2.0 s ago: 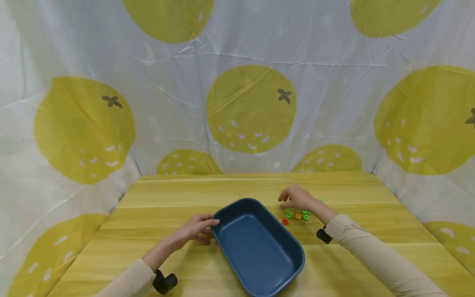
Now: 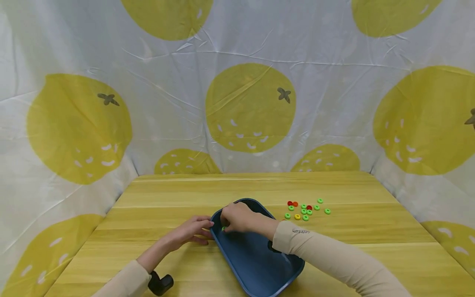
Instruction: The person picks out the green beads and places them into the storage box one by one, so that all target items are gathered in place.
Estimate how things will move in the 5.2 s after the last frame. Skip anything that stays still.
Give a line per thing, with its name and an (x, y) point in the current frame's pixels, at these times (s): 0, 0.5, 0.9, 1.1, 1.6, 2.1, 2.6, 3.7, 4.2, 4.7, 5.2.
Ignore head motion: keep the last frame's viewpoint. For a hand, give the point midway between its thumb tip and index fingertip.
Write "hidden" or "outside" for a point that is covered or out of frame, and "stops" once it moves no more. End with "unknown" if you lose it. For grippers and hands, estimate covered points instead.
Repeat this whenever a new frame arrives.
green ring bead: (287, 216) (287, 216) (287, 216) (287, 216) (287, 216) (287, 216) (288, 215) (250, 193) (231, 215) (234, 227) (235, 226)
right hand: (218, 231) (214, 236) (227, 214) (239, 204) (278, 196) (282, 215) (283, 216) (244, 196) (225, 217) (227, 228) (227, 227)

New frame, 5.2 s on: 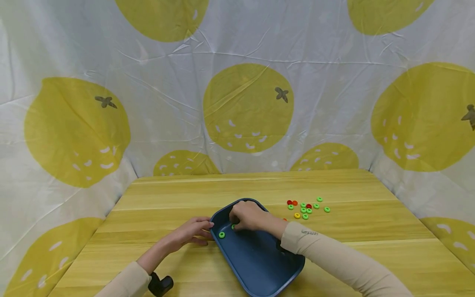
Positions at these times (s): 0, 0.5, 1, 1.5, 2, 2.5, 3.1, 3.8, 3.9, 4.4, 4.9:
green ring bead: (291, 207) (291, 207) (291, 207) (291, 207) (291, 207) (287, 186) (250, 188) (238, 217) (240, 220) (242, 224) (242, 223)
right hand: (227, 227) (240, 202) (275, 199) (286, 207) (286, 209) (282, 189) (244, 190) (233, 219) (234, 222) (233, 221) (249, 188)

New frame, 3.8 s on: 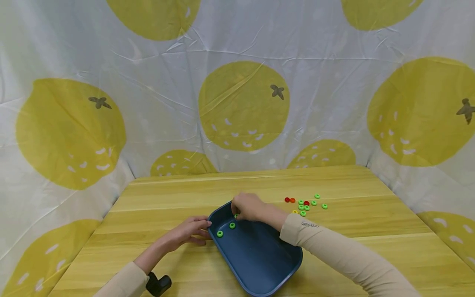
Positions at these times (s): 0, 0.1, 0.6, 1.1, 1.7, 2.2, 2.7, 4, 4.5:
green ring bead: (317, 196) (317, 196) (317, 196) (317, 196) (317, 196) (317, 196) (317, 195) (277, 170) (240, 195)
right hand: (230, 218) (232, 221) (230, 219) (246, 187) (291, 189) (311, 191) (313, 197) (271, 173) (234, 197)

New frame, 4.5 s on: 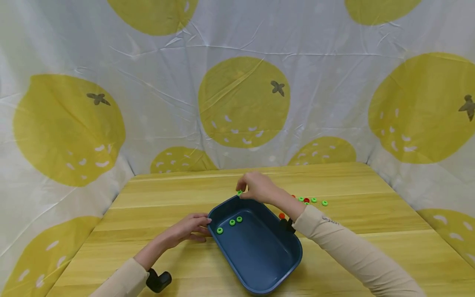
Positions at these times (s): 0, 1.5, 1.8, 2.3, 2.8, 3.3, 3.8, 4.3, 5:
green ring bead: (240, 193) hidden (248, 214) stops
green ring bead: (324, 203) (324, 203) (324, 203) (324, 203) (324, 203) (324, 203) (324, 203) (324, 203) (317, 191)
right hand: (234, 195) (240, 211) (231, 210) (240, 189) (285, 175) (317, 182) (317, 199) (317, 207) (313, 192)

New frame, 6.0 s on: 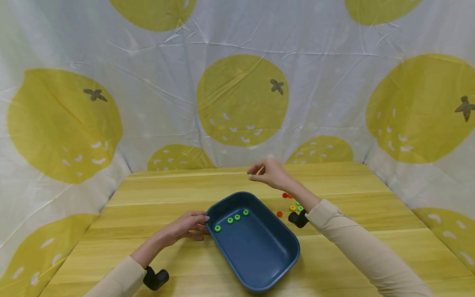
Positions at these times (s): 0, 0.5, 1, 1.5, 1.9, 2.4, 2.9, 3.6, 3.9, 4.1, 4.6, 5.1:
green ring bead: (249, 176) (231, 197) (223, 221) (223, 223) stops
green ring bead: (300, 208) (300, 208) (300, 208) (300, 208) (300, 208) (300, 208) (300, 208) (300, 208) (300, 208) (300, 208) (301, 209) (296, 197)
right hand: (244, 178) (224, 200) (216, 223) (215, 226) (216, 212) (221, 195) (259, 177) (288, 191) (293, 203) (295, 208) (295, 211) (291, 199)

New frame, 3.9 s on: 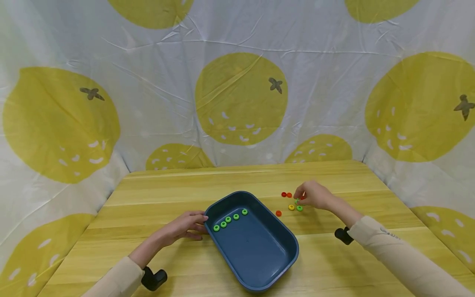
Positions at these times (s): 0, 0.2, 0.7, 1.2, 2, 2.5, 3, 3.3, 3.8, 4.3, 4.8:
green ring bead: (299, 208) (299, 208) (300, 208) (295, 196) (252, 180) (227, 203) (221, 230) (222, 232) stops
right hand: (292, 203) (293, 208) (294, 210) (290, 198) (247, 184) (221, 205) (215, 231) (215, 236) (213, 222) (225, 201) (246, 191)

